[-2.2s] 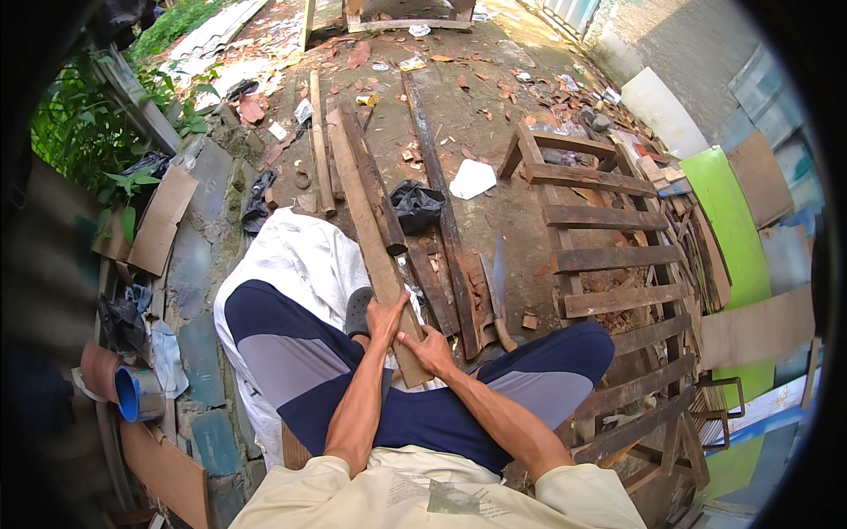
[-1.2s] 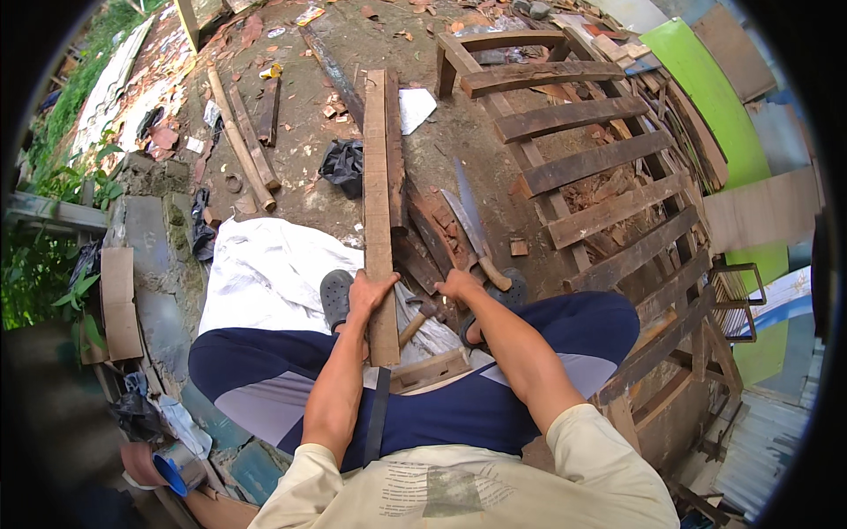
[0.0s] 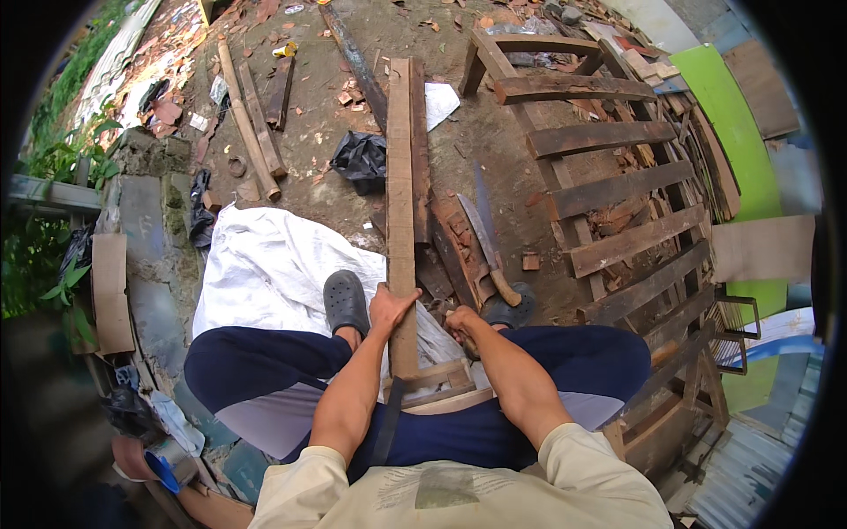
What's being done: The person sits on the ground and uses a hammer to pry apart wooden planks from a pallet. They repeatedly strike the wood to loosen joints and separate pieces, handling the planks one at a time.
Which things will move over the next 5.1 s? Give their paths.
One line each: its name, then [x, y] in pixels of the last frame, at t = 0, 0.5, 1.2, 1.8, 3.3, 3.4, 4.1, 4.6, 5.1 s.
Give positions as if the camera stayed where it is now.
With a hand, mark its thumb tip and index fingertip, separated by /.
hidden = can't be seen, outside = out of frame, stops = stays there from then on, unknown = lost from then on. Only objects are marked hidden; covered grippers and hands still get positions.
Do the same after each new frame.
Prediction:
long light-brown wooden plank: [401, 212] [407, 207] [414, 210] [413, 208] [418, 214] [422, 214] [413, 202] stops
claw hammer with wooden handle: [457, 324] [486, 257] [482, 257] [443, 222] [461, 240] [465, 250] [475, 247] [466, 250] [459, 253]
left hand: [420, 293]/[387, 291] [424, 300]/[389, 303] [437, 315]/[397, 302] [430, 312]/[389, 302] [404, 297]/[415, 312] [408, 297]/[418, 313] [406, 294]/[409, 303] [408, 291]/[399, 298] [412, 287]/[399, 297]
right hand: [447, 326]/[448, 329] [484, 268]/[493, 271] [474, 267]/[484, 277] [439, 227]/[454, 209] [448, 247]/[460, 236] [453, 258]/[465, 249] [469, 263]/[480, 258] [462, 267]/[474, 263] [460, 256]/[469, 250]

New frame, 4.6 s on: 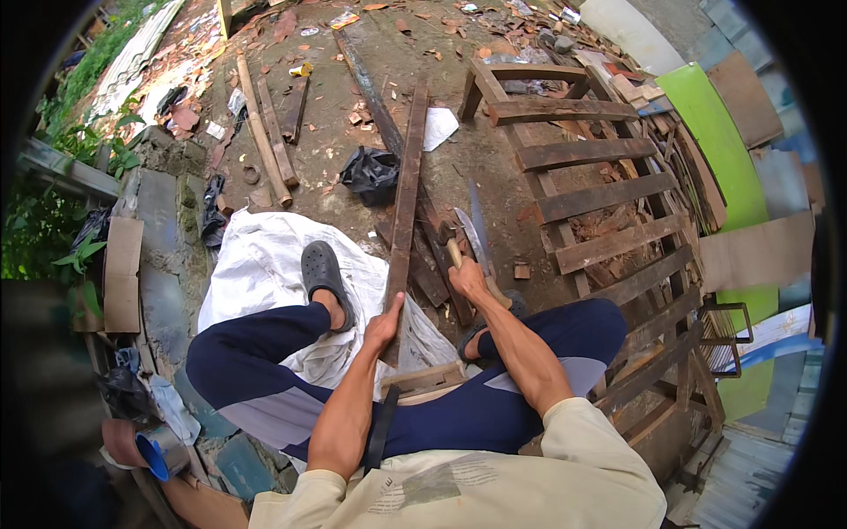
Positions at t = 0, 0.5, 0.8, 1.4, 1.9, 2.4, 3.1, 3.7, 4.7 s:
long light-brown wooden plank: [405, 212] [407, 213] [389, 213] [388, 219] [388, 214] [361, 212] [370, 214] [365, 216] [380, 219]
short dark reddish-brown wooden beam: [418, 165] [418, 165] [418, 165] [418, 165] [418, 165] [418, 165] [405, 146] [418, 145] [424, 179]
claw hammer with wooden handle: [454, 253] [447, 255] [465, 183] [444, 209] [438, 252] [443, 251] [454, 285] [463, 310] [463, 310]
left hand: [402, 291]/[392, 302] [405, 287]/[392, 301] [383, 288]/[384, 300] [379, 285]/[384, 300] [368, 271]/[373, 292] [317, 276]/[360, 307] [328, 298]/[370, 326] [341, 296]/[369, 319] [362, 296]/[384, 316]
right hand: [451, 272]/[461, 269] [448, 261]/[457, 257] [448, 192]/[456, 198] [437, 222]/[442, 218] [438, 268]/[447, 265] [434, 266]/[441, 276] [389, 240]/[414, 249] [439, 214]/[441, 226] [451, 232]/[441, 245]

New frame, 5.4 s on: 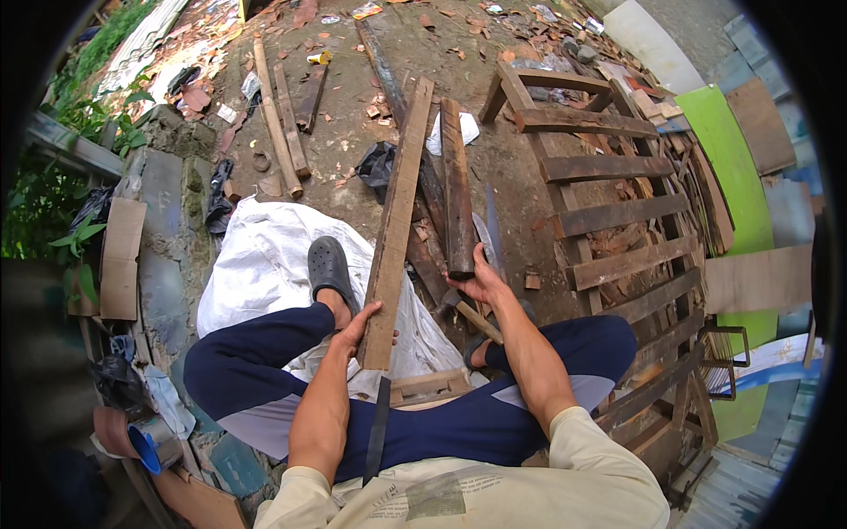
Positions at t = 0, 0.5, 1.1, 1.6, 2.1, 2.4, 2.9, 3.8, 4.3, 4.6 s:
short dark reddish-brown wooden beam: [457, 185] [458, 186] [467, 186] [435, 149] [263, 146] stops
claw hammer with wooden handle: [474, 317] [474, 317] [474, 317] [474, 317] [474, 317] [474, 317] [459, 305] [506, 258] [505, 254] [498, 254]
right hand: [481, 241]/[449, 255] [479, 243]/[456, 257] [474, 237]/[477, 253] [461, 218]/[468, 230] [340, 149]/[342, 159] [473, 257]/[483, 269] [453, 318]/[469, 316] [499, 284]/[508, 287] [497, 280]/[506, 280] [493, 278]/[504, 275]

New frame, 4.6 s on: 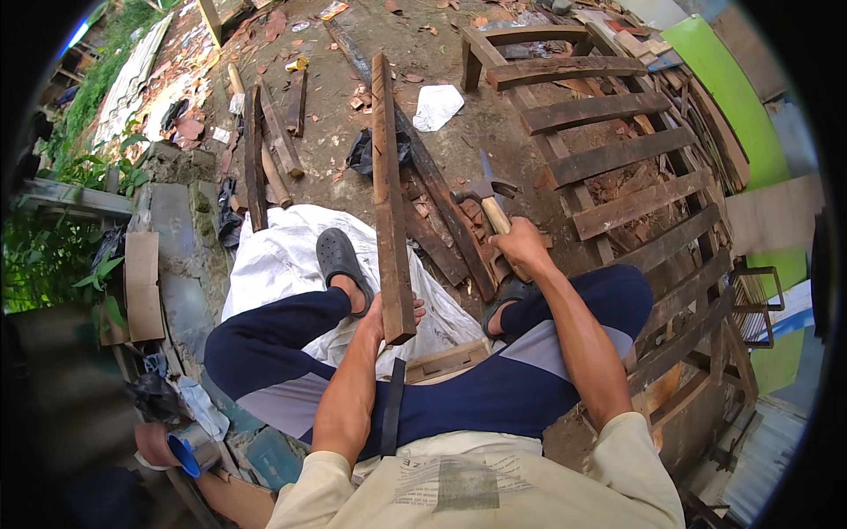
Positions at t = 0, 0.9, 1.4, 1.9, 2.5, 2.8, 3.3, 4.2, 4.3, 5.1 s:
long light-brown wooden plank: [388, 198] [427, 199] [460, 192] [446, 182] [428, 187] [417, 196] [414, 205] stops
claw hammer with wooden handle: [495, 216] [494, 218] [511, 224] [522, 237] [498, 268] [470, 249] [468, 274] [475, 266] [474, 265] [492, 246]
left hand: [397, 283]/[412, 297] [409, 278]/[427, 294] [472, 302]/[455, 309] [476, 306]/[462, 315] [447, 305]/[422, 311] [435, 301]/[412, 309] [434, 301]/[411, 304] [437, 313]/[410, 302] [437, 313]/[411, 301] [440, 304]/[427, 301]
right hand: [493, 240]/[505, 235] [487, 240]/[503, 246] [503, 242]/[515, 248] [517, 254]/[530, 258] [496, 282]/[507, 273] [468, 257]/[473, 267] [460, 286]/[471, 293] [472, 277]/[484, 263] [472, 277]/[483, 263] [484, 261]/[499, 249]

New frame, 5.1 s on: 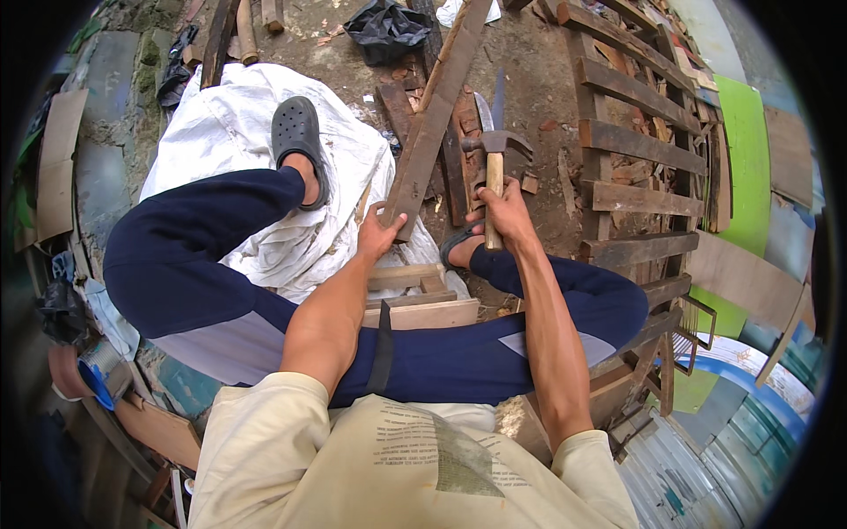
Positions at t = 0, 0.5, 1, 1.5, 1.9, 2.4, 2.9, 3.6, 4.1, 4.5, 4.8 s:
long light-brown wooden plank: [439, 103] [441, 90] [442, 82] [446, 81] [449, 83] [446, 86] [426, 81] [427, 80] [430, 77] stops
claw hammer with wooden handle: [495, 175] [462, 189] [451, 213] [447, 212] [453, 210] [473, 188] [437, 201] [434, 204] [440, 180] [426, 201] [428, 200]
left hand: [404, 216]/[386, 208] [406, 200]/[397, 201] [414, 203]/[392, 204] [410, 205]/[394, 208] [415, 206]/[398, 210] [404, 205]/[392, 219] [379, 198]/[375, 213] [377, 205]/[372, 221] [380, 199]/[372, 215] stops
right hand: [481, 188]/[496, 179] [454, 204]/[465, 198] [449, 227]/[460, 223] [439, 223]/[445, 224] [439, 216]/[444, 221] [457, 199]/[459, 204] [428, 209]/[435, 211] [428, 212]/[431, 213] [425, 190]/[428, 186] [422, 216]/[428, 218] [423, 209]/[428, 213]

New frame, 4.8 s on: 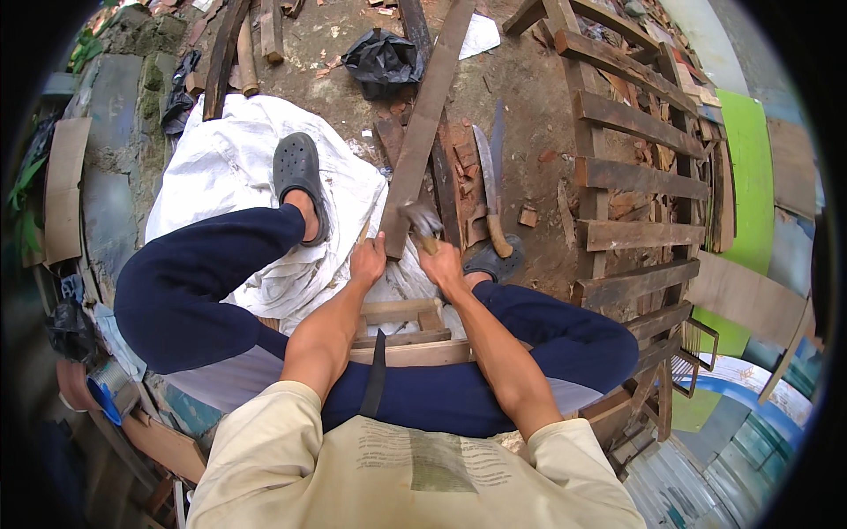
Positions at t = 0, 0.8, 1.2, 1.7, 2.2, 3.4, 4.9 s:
long light-brown wooden plank: [425, 116] [425, 109] [423, 111] [453, 119] [458, 127] [412, 117] [415, 123]
claw hammer with wooden handle: [426, 237] [440, 201] [473, 210] [497, 232] [495, 233] [477, 228] [458, 203]
left hand: [382, 233]/[373, 245] [381, 232]/[369, 243] [394, 223]/[378, 225] [418, 247]/[405, 226] [430, 254]/[401, 230] [377, 222]/[363, 209] [402, 254]/[371, 212]
right hand: [421, 247]/[425, 249] [430, 219]/[435, 222] [470, 235]/[483, 240] [491, 253]/[494, 264] [490, 253]/[492, 262] [470, 244]/[479, 250] [449, 208]/[440, 229]

